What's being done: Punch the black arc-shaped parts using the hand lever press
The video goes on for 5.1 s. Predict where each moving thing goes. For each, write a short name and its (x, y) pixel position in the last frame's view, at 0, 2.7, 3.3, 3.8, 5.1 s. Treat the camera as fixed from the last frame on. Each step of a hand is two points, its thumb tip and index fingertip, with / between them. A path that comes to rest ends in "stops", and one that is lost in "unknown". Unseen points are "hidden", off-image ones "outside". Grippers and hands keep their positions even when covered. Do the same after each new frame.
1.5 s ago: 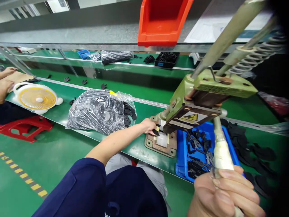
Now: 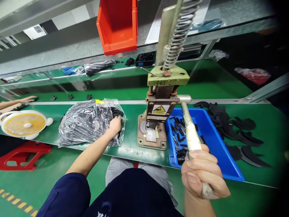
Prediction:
tape-wrapped press lever: (193, 139) (206, 138) (262, 114) stops
black arc-shaped part: (118, 116) (147, 131) (141, 133) (140, 154) (137, 153)
left hand: (119, 123)/(120, 120) (149, 127)/(144, 124) (141, 134)/(142, 130) (133, 151)/(137, 150) (131, 149)/(135, 151)
right hand: (187, 170)/(190, 176) (204, 164)/(230, 167) (151, 137)/(149, 135) (140, 151)/(138, 149) (136, 152)/(134, 154)

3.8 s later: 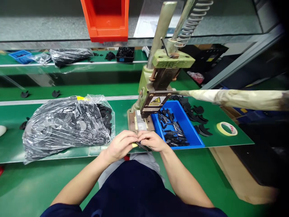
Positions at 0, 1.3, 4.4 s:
left hand: (135, 144)/(139, 142) (133, 143)/(136, 143) (125, 128)/(128, 123)

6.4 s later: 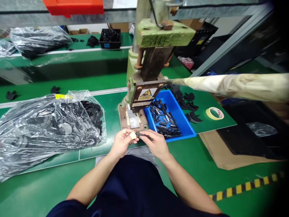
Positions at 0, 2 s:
tape-wrapped press lever: (230, 85) (177, 116)
small black plastic strip: (139, 135) (128, 116)
left hand: (137, 134)/(135, 133) (129, 120)/(132, 118)
right hand: (141, 137)/(138, 134) (183, 146)/(187, 151)

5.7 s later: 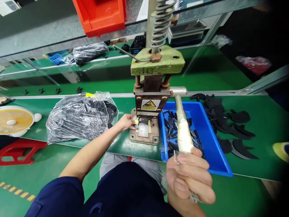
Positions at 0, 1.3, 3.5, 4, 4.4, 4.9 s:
tape-wrapped press lever: (185, 137) (180, 138) hidden (186, 137) (191, 141) (207, 153)
black arc-shaped part: hidden (111, 112) hidden (138, 123) (139, 121) (136, 123)
left hand: (140, 124)/(136, 122) (114, 119)/(118, 115) unknown
right hand: (182, 174)/(184, 186) (175, 171)/(178, 179) unknown

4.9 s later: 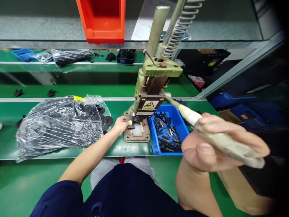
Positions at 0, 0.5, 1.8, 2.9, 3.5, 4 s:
tape-wrapped press lever: (203, 125) (208, 107) stops
black arc-shaped part: (131, 124) (129, 130) (133, 136) (134, 145) (134, 139) (130, 133)
left hand: (135, 123)/(130, 120) (129, 133)/(128, 129) (128, 138)/(131, 135) (127, 153)/(132, 156) (129, 141)/(131, 129) (129, 135)/(126, 133)
right hand: (204, 144)/(230, 136) (136, 135)/(134, 136) (131, 141)/(130, 143) (131, 150)/(133, 155) (134, 146)/(130, 150) (133, 138)/(131, 134)

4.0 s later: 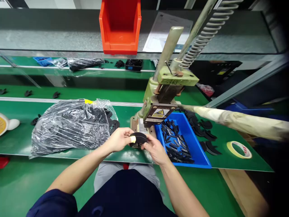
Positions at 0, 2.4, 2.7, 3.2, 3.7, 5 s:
small black plastic strip: hidden (168, 142) (177, 136) (156, 153) (148, 155) (142, 129)
left hand: (138, 140)/(135, 138) (119, 117)/(116, 110) (128, 125)/(129, 122) (152, 154)/(154, 153) (142, 157)/(147, 156) (139, 131)/(140, 132)
right hand: (142, 144)/(139, 139) (169, 142)/(167, 142) (175, 137)/(172, 134) (154, 155)/(154, 150) (150, 157)/(150, 156) (163, 152)/(160, 155)

